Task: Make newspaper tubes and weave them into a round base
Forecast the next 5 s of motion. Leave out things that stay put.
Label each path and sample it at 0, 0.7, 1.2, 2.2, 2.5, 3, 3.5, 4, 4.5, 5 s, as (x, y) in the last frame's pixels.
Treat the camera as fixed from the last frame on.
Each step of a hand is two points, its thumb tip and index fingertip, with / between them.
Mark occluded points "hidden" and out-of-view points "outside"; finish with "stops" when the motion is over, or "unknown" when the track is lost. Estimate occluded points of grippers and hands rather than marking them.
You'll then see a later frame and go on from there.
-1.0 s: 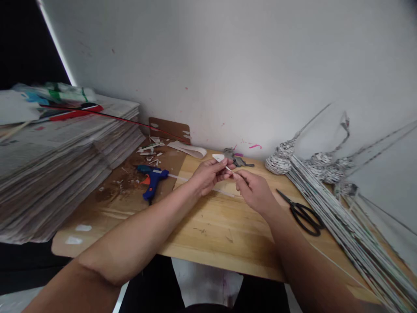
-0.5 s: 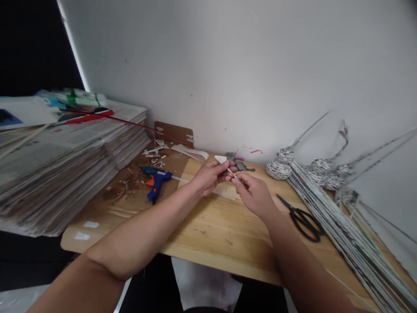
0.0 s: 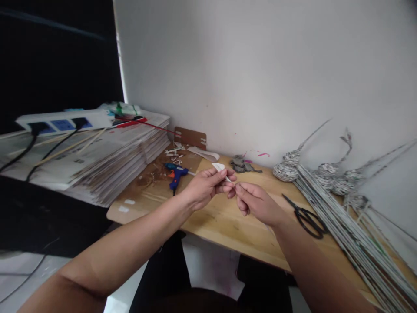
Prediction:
white rolled paper tube: (233, 183) (205, 241) (228, 297) (219, 294) (218, 294) (223, 303) (209, 281) (205, 287) (210, 286) (205, 275)
left hand: (226, 171)/(232, 173) (195, 220)/(199, 224) (191, 233)/(196, 235) (192, 231)/(195, 231) (192, 230)/(195, 230) (190, 230)/(193, 230) (188, 230)/(191, 225) (186, 225)/(187, 227) (188, 230)/(191, 219) (181, 225)/(178, 222)
right hand: (235, 185)/(231, 196) (203, 251)/(202, 243) (202, 249)/(198, 269) (198, 246)/(195, 263) (197, 244)/(196, 261) (195, 244)/(194, 260) (194, 241)/(191, 262) (181, 232)/(178, 220) (177, 230)/(181, 226) (182, 218)/(184, 222)

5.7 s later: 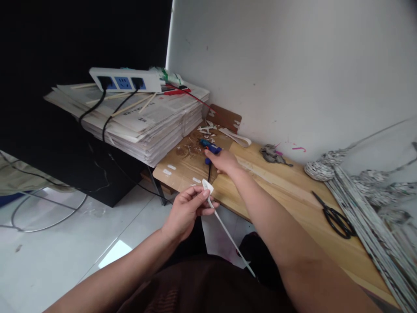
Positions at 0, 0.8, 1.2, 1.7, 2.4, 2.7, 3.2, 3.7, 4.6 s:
white rolled paper tube: (228, 234) (230, 236) (242, 238) (244, 236) (243, 238) (236, 222) (202, 206) (196, 202) (210, 212)
blue hot glue gun: (211, 150) (247, 173) (267, 186) (273, 191) (274, 188) (293, 187) (285, 188) (280, 186) (284, 191)
left hand: (211, 191)/(208, 194) (204, 182)/(202, 182) (223, 181)/(218, 181) (223, 181)/(219, 180) (251, 196)/(248, 196) (232, 163)/(225, 165) (205, 148)/(205, 147) (195, 151)/(196, 150) (216, 158)/(213, 157)
right hand: (205, 151)/(214, 162) (245, 184)/(236, 180) (263, 198)/(256, 199) (268, 204)/(263, 207) (272, 197)/(266, 204) (289, 193)/(280, 194) (279, 194)/(275, 200) (272, 195)/(267, 197) (275, 199)/(269, 201)

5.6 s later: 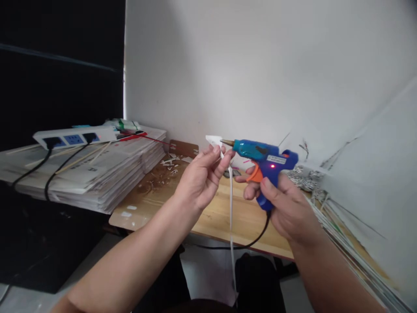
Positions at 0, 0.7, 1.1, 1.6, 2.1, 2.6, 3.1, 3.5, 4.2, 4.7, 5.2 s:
white rolled paper tube: (231, 222) (239, 223) (229, 227) (221, 231) (217, 233) (213, 232) (211, 233) (208, 234) (207, 233) (204, 234) (198, 233)
blue hot glue gun: (267, 160) (250, 182) (253, 177) (242, 191) (242, 197) (240, 199) (238, 200) (235, 201) (234, 200) (232, 200) (226, 198)
left hand: (220, 147)/(218, 145) (206, 166)/(206, 167) (198, 146)/(198, 146) (205, 175)/(204, 174) (205, 182)/(204, 180) (201, 183)/(199, 183) (198, 184)/(197, 184) (195, 184)/(195, 185) (193, 186)/(191, 187) (190, 187)/(190, 188) (186, 189)/(184, 190)
right hand: (260, 178)/(249, 173) (241, 199)/(237, 200) (242, 195)/(236, 204) (234, 208)/(228, 208) (234, 214)/(225, 205) (231, 216)/(226, 211) (230, 218)/(225, 212) (228, 217)/(223, 215) (226, 216)/(222, 213) (225, 216)/(221, 217) (217, 212)/(214, 209)

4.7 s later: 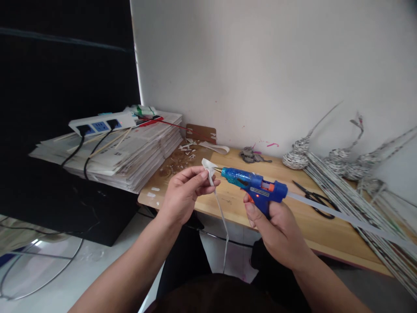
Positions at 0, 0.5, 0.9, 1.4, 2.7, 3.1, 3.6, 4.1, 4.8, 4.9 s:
white rolled paper tube: (224, 222) (218, 220) (190, 215) (161, 205) (194, 210) (207, 184) (222, 184) (222, 184) (217, 179) (216, 179)
blue hot glue gun: (256, 188) (248, 185) (222, 173) (203, 169) (189, 195) stops
left hand: (209, 172)/(208, 173) (204, 174)/(202, 176) (162, 178)/(160, 178) (116, 179)/(113, 176) (175, 170)/(175, 169) (199, 169)/(199, 171) (217, 176)/(215, 177) (220, 176)/(215, 175) (214, 172)/(206, 174) (213, 172)/(205, 174)
right hand: (248, 204)/(243, 205) (239, 200)/(235, 196) (229, 197)/(219, 182) (205, 192)/(202, 180) (183, 188)/(182, 186) (209, 186)/(211, 195) (221, 186)/(219, 183) (223, 186)/(216, 180) (216, 179)/(213, 172) (216, 179)/(213, 172)

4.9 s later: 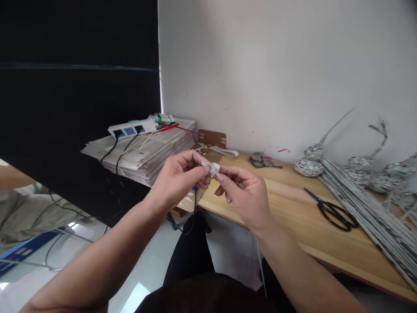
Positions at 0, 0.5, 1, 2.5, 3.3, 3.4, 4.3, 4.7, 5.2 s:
white rolled paper tube: (216, 174) (215, 176) (215, 177) (214, 174) (208, 173) (209, 176) (232, 182) (246, 187) (254, 209)
left hand: (213, 168)/(207, 169) (213, 167)/(212, 164) (213, 169)/(209, 170) (212, 171)/(209, 175) (206, 168)/(204, 174) (206, 168)/(204, 174) (220, 163)/(220, 165) (238, 177)/(235, 170) (246, 193)/(241, 189)
right hand: (216, 174)/(214, 168) (217, 177)/(213, 170) (214, 184)/(211, 175) (216, 181)/(212, 168) (215, 190)/(204, 178) (214, 190)/(209, 179) (237, 187)/(233, 190) (256, 192)/(257, 208) (257, 204)/(251, 219)

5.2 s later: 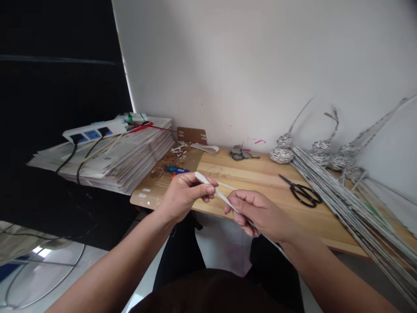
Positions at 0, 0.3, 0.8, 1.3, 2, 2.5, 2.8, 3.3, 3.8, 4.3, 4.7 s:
white rolled paper tube: (227, 202) (233, 210) (236, 215) (243, 222) (249, 228) (252, 229) (257, 229) (268, 235) (266, 238) (266, 239) (266, 235)
left hand: (218, 187)/(215, 184) (218, 184)/(218, 186) (224, 192)/(225, 193) (238, 205)/(236, 205) (237, 199)/(239, 205) (243, 207)/(240, 209) (254, 216)/(249, 215) (267, 234)/(270, 228) (264, 229)/(259, 225) (259, 224)/(253, 223) (250, 206)/(244, 209)
right hand: (229, 196)/(226, 212) (233, 204)/(229, 218) (238, 212)/(234, 225) (246, 220)/(241, 231) (250, 225)/(245, 235) (253, 226)/(247, 236) (255, 233)/(255, 241) (268, 240)/(261, 236) (264, 246)/(257, 244) (268, 246)/(259, 254) (271, 244)/(259, 248)

